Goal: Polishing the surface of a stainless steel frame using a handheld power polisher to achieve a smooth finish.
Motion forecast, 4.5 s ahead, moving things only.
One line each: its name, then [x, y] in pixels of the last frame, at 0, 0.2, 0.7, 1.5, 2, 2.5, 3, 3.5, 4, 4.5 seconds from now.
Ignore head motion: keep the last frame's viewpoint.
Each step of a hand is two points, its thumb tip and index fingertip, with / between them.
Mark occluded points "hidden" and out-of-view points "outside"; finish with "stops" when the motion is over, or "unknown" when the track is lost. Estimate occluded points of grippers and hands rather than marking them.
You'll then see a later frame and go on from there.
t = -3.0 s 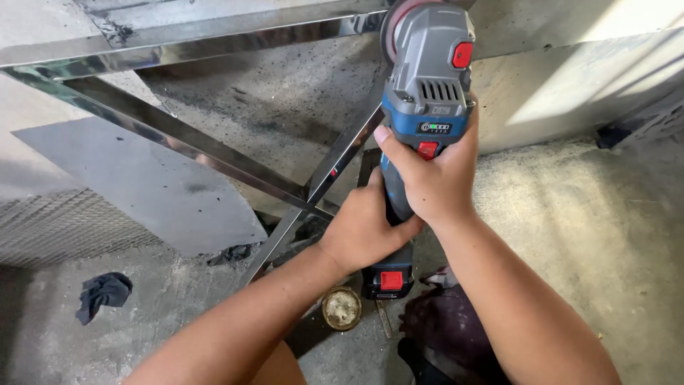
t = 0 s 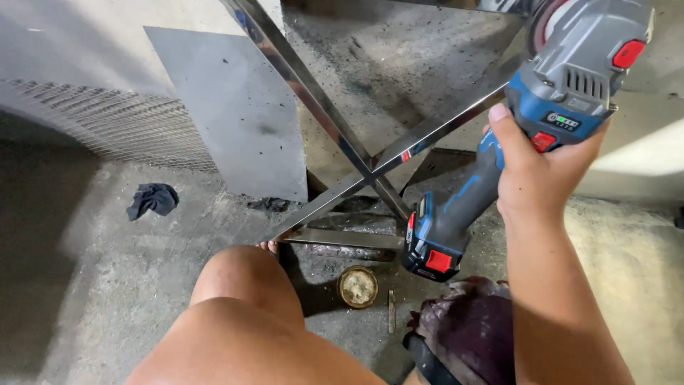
blue and gray cordless polisher: [529, 130] [524, 130] [514, 132] [507, 135] [559, 129] [544, 149] [586, 153] [616, 159] [586, 130] [565, 140]
left hand: outside/[589, 371] [533, 312]/[553, 295] [481, 220]/[472, 180] [485, 209]/[476, 182] [526, 201]/[510, 177] [526, 218]/[516, 194] [553, 222]/[526, 196] [556, 230]/[539, 193] [540, 208]/[522, 170] [546, 207]/[518, 180]
right hand: [494, 110]/[563, 88] [489, 112]/[556, 92] [483, 112]/[546, 92] [476, 113]/[544, 89] [531, 105]/[575, 93] [517, 129]/[584, 104] [556, 115]/[602, 118] [575, 135]/[616, 126] [553, 106]/[603, 103] [534, 118]/[593, 108]

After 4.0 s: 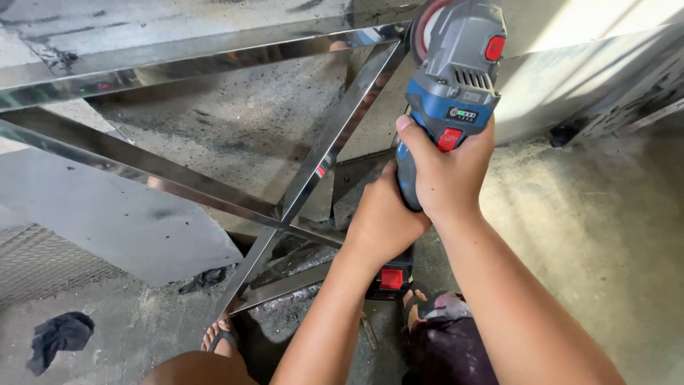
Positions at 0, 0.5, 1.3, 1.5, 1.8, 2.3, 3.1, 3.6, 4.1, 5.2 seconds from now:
blue and gray cordless polisher: [441, 128] [431, 141] [432, 142] [429, 142] [424, 147] [432, 143] [437, 146] [426, 153] [435, 151] [440, 155]
left hand: [434, 209]/[411, 174] [440, 205]/[413, 182] [426, 212]/[402, 190] [429, 208]/[402, 184] [435, 204]/[408, 187] [436, 209]/[411, 194] [441, 209]/[417, 197] [443, 209]/[418, 199] [444, 208]/[419, 193] [451, 214]/[424, 195]
right hand: [407, 117]/[443, 104] [397, 131]/[438, 110] [397, 126]/[433, 114] [396, 128]/[434, 112] [388, 139]/[429, 114] [398, 135]/[437, 114] [404, 137]/[442, 118] [393, 148]/[430, 120] [402, 144]/[440, 121] [407, 149]/[442, 125]

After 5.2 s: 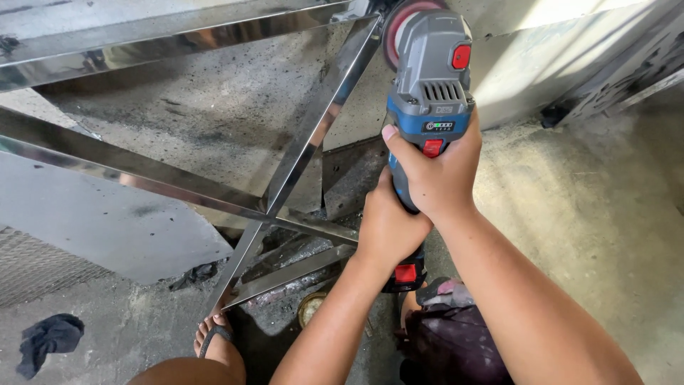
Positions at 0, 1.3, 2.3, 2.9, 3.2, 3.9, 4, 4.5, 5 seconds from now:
blue and gray cordless polisher: [426, 137] [430, 119] [417, 131] [409, 134] [411, 136] [407, 134] [403, 135] [411, 135] [402, 136]
left hand: [439, 198]/[412, 179] [432, 188]/[402, 163] [426, 197]/[410, 167] [428, 196]/[406, 163] [424, 200]/[406, 174] [422, 198]/[403, 168] [423, 197]/[402, 163] [423, 200]/[404, 180] [420, 196]/[400, 164]
right hand: [392, 131]/[428, 104] [396, 106]/[435, 89] [383, 123]/[424, 91] [374, 128]/[417, 93] [375, 129]/[418, 96] [370, 125]/[415, 91] [366, 128]/[410, 92] [374, 129]/[416, 97] [364, 130]/[405, 94]

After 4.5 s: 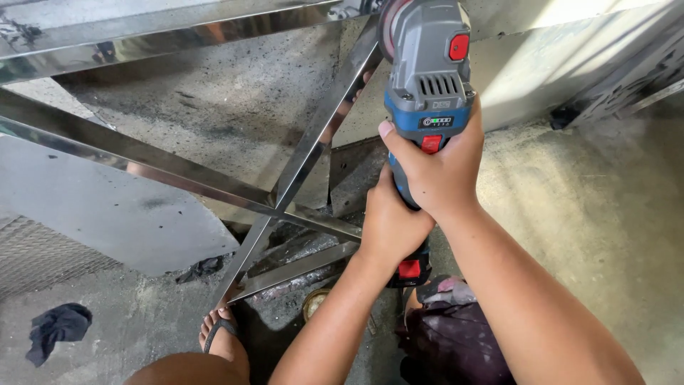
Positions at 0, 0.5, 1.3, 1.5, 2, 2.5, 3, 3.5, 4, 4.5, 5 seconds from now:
blue and gray cordless polisher: [424, 133] [415, 133] [410, 139] [420, 137] [403, 143] [399, 146] [385, 149] [394, 143] [389, 148] [387, 144] [397, 143]
left hand: [434, 198]/[415, 178] [432, 194]/[411, 161] [432, 196]/[410, 163] [434, 200]/[415, 173] [428, 199]/[404, 166] [423, 204]/[400, 171] [423, 201]/[395, 172] [423, 203]/[396, 166] [420, 201]/[395, 165] [421, 199]/[397, 167] [425, 202]/[400, 168]
right hand: [388, 125]/[431, 94] [378, 126]/[421, 91] [374, 134]/[415, 91] [385, 131]/[426, 98] [367, 139]/[411, 92] [364, 144]/[404, 102] [349, 152]/[391, 94] [359, 142]/[402, 92] [353, 149]/[396, 96] [351, 146]/[393, 93] [361, 142]/[400, 98]

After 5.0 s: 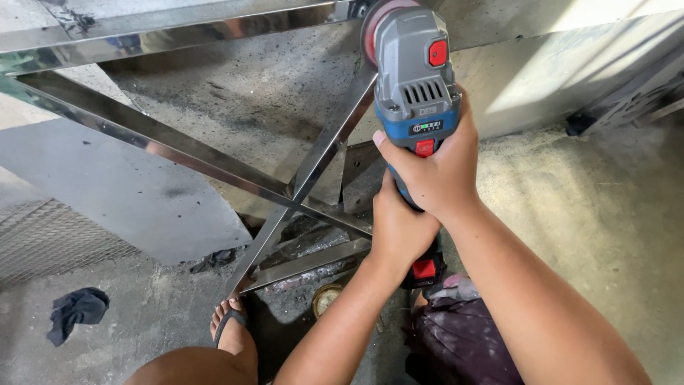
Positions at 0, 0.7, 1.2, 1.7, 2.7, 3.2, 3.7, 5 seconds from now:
blue and gray cordless polisher: [417, 137] [430, 132] [428, 132] [409, 138] [426, 126] [414, 126] [421, 118] [425, 123]
right hand: [382, 134]/[423, 92] [396, 127]/[439, 100] [394, 127]/[434, 99] [376, 136]/[416, 90] [392, 118]/[433, 92] [378, 121]/[420, 84] [381, 111]/[422, 76] [389, 113]/[434, 86]

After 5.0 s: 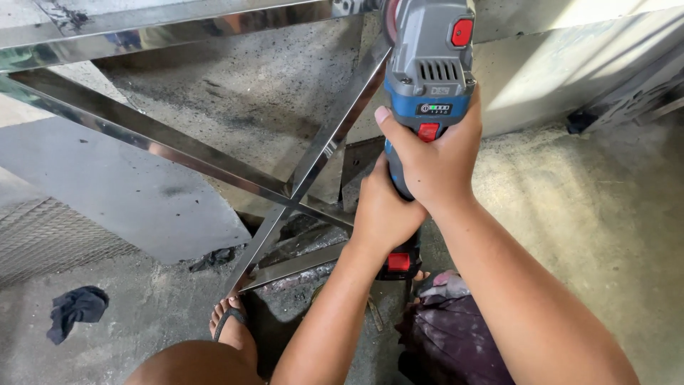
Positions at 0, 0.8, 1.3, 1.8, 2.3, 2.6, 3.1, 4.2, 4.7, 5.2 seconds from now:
blue and gray cordless polisher: [422, 122] [423, 117] [432, 116] [431, 118] [418, 124] [428, 121] [419, 125] [468, 99] [452, 106] [430, 112]
left hand: [428, 190]/[412, 164] [429, 185]/[415, 154] [431, 188]/[418, 161] [431, 188]/[417, 158] [432, 186]/[415, 158] [429, 190]/[414, 162] [433, 189]/[416, 162] [466, 171]/[431, 149] [447, 177]/[413, 147] [427, 191]/[396, 147]
right hand: [386, 111]/[431, 84] [387, 103]/[434, 76] [395, 102]/[440, 77] [396, 105]/[439, 80] [381, 115]/[424, 81] [392, 106]/[438, 85] [383, 116]/[428, 83] [432, 83]/[479, 66] [416, 88]/[470, 65] [395, 95]/[446, 72]

